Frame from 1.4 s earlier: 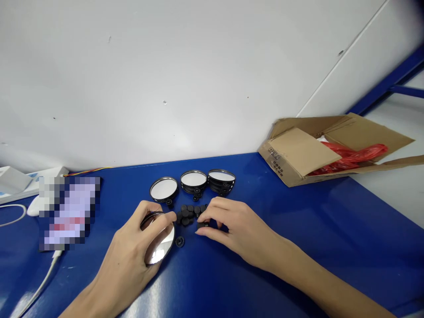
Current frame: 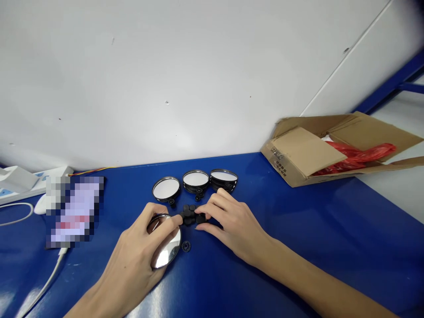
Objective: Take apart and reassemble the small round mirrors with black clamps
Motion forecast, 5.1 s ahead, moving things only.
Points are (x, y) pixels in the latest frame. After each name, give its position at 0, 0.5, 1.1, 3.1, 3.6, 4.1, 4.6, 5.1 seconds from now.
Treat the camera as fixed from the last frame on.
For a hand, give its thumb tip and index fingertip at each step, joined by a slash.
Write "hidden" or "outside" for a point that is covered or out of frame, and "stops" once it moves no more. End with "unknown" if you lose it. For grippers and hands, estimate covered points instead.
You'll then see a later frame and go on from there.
round mirror with black clamp: (164, 241) (163, 238) (169, 240) (165, 186) stops
left hand: (158, 243)/(181, 223) (162, 239)/(179, 215) (160, 242)/(180, 211) (166, 213)/(154, 186) (167, 220)/(158, 189) (168, 220)/(159, 191) (167, 213)/(161, 193) (169, 215)/(164, 195)
right hand: (197, 225)/(199, 215) (191, 249)/(190, 237) (188, 251)/(195, 249) unknown

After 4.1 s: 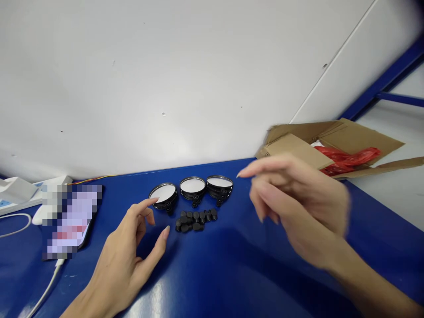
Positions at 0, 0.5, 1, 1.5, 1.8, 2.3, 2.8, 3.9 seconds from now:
round mirror with black clamp: (219, 183) (219, 183) (219, 183) (219, 183) (219, 183) (219, 183) (219, 183) (184, 225)
left hand: (166, 227)/(157, 199) (164, 221)/(159, 201) (167, 223)/(162, 202) (168, 223)/(161, 202) (168, 224)/(161, 202) (167, 225)/(162, 203) (167, 228)/(163, 203) (179, 246)/(166, 199)

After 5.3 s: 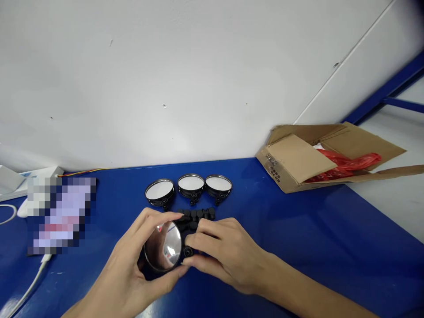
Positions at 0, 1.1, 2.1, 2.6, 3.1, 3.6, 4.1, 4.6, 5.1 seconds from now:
round mirror with black clamp: (163, 246) (151, 243) (149, 236) (152, 237) (152, 236) (150, 234) (150, 239) (153, 241) (156, 241)
left hand: (185, 255)/(179, 218) (184, 252)/(162, 221) (178, 231)/(163, 216) (183, 236)/(167, 220) (183, 244)/(165, 219) (179, 233)/(164, 218) (187, 240)/(161, 217) (184, 247)/(163, 218) (183, 252)/(163, 219)
right hand: (185, 259)/(191, 252) (174, 275)/(188, 264) (180, 258)/(192, 251) (184, 235)/(187, 246) (181, 248)/(188, 250) (184, 255)/(194, 260) (189, 229)/(190, 239) (187, 235)/(193, 236) (193, 225)/(186, 219)

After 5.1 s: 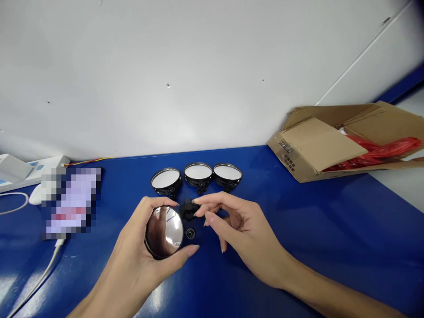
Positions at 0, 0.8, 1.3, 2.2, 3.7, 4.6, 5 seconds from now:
round mirror with black clamp: (164, 231) (158, 219) (144, 212) (157, 218) (170, 235) (170, 230) (178, 239)
black clamp knob: hidden (220, 203) (220, 203) (228, 202) (198, 233) (196, 231) (206, 248)
left hand: (193, 241)/(171, 208) (185, 224)/(160, 194) (178, 212)/(147, 188) (186, 225)/(161, 195) (191, 237)/(179, 209) (189, 234)/(177, 198) (191, 250)/(186, 216)
right hand: (203, 215)/(195, 209) (228, 184)/(222, 178) (222, 200)/(221, 195) (230, 207)/(227, 205) (202, 238)/(196, 230) (202, 235)/(200, 226) (214, 217)/(212, 224)

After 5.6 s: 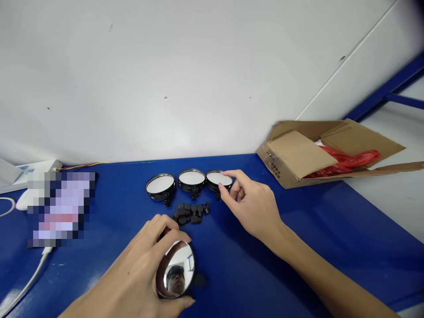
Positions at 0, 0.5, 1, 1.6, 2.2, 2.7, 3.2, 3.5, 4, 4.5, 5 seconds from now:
round mirror with black clamp: (176, 269) (181, 286) (175, 282) (171, 265) (175, 272) stops
round mirror with black clamp: (219, 178) (219, 178) (220, 178) (229, 169) (165, 246) (153, 227) (154, 230) (155, 230) (156, 239) (160, 241) (160, 244)
black clamp knob: (200, 281) hidden hidden (178, 305) stops
black clamp knob: (207, 208) (207, 208) (207, 208) (207, 208) (207, 208) (207, 208) (209, 208) (214, 206) (193, 226) (191, 229) (189, 230)
left hand: (178, 289)/(190, 244) (188, 317)/(206, 265) (159, 302)/(201, 259) (158, 287)/(188, 234) (190, 261)/(179, 206) (175, 233)/(162, 202) (175, 233)/(161, 204) (176, 235)/(163, 205) (178, 240)/(165, 211) (181, 242)/(170, 214) (180, 243)/(171, 213)
right hand: (222, 186)/(221, 178) (220, 189)/(218, 179) (226, 187)/(218, 180) (237, 183)/(237, 183) (193, 252)/(191, 260) (211, 205)/(205, 202) (211, 212)/(207, 205) (212, 209)/(209, 206) (197, 228)/(190, 226) (190, 231)/(187, 231) (190, 234)/(186, 230)

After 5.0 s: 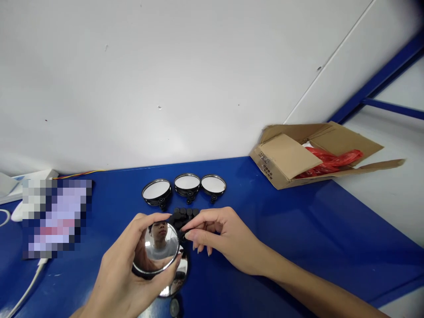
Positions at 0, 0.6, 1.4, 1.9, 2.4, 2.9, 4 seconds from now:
round mirror with black clamp: (171, 274) (171, 274) (171, 274) (171, 274) (171, 274) (168, 275) (169, 265)
round mirror with black clamp: (156, 247) (156, 256) (157, 247) (172, 222) (174, 239) (195, 237) (206, 253)
black clamp knob: (184, 233) (181, 240) (185, 239) (199, 235) (191, 269) (197, 276) (206, 288)
left hand: (175, 246)/(167, 217) (178, 250)/(167, 225) (184, 251)/(167, 218) (166, 223)/(159, 203) (165, 221)/(167, 213) (181, 251)/(169, 253) (177, 307)/(157, 279)
right hand: (184, 237)/(181, 234) (179, 243)/(175, 239) (187, 246)/(179, 233) (198, 234)/(196, 234) (194, 278)/(176, 226) (185, 306)/(180, 214) outside/(195, 245)

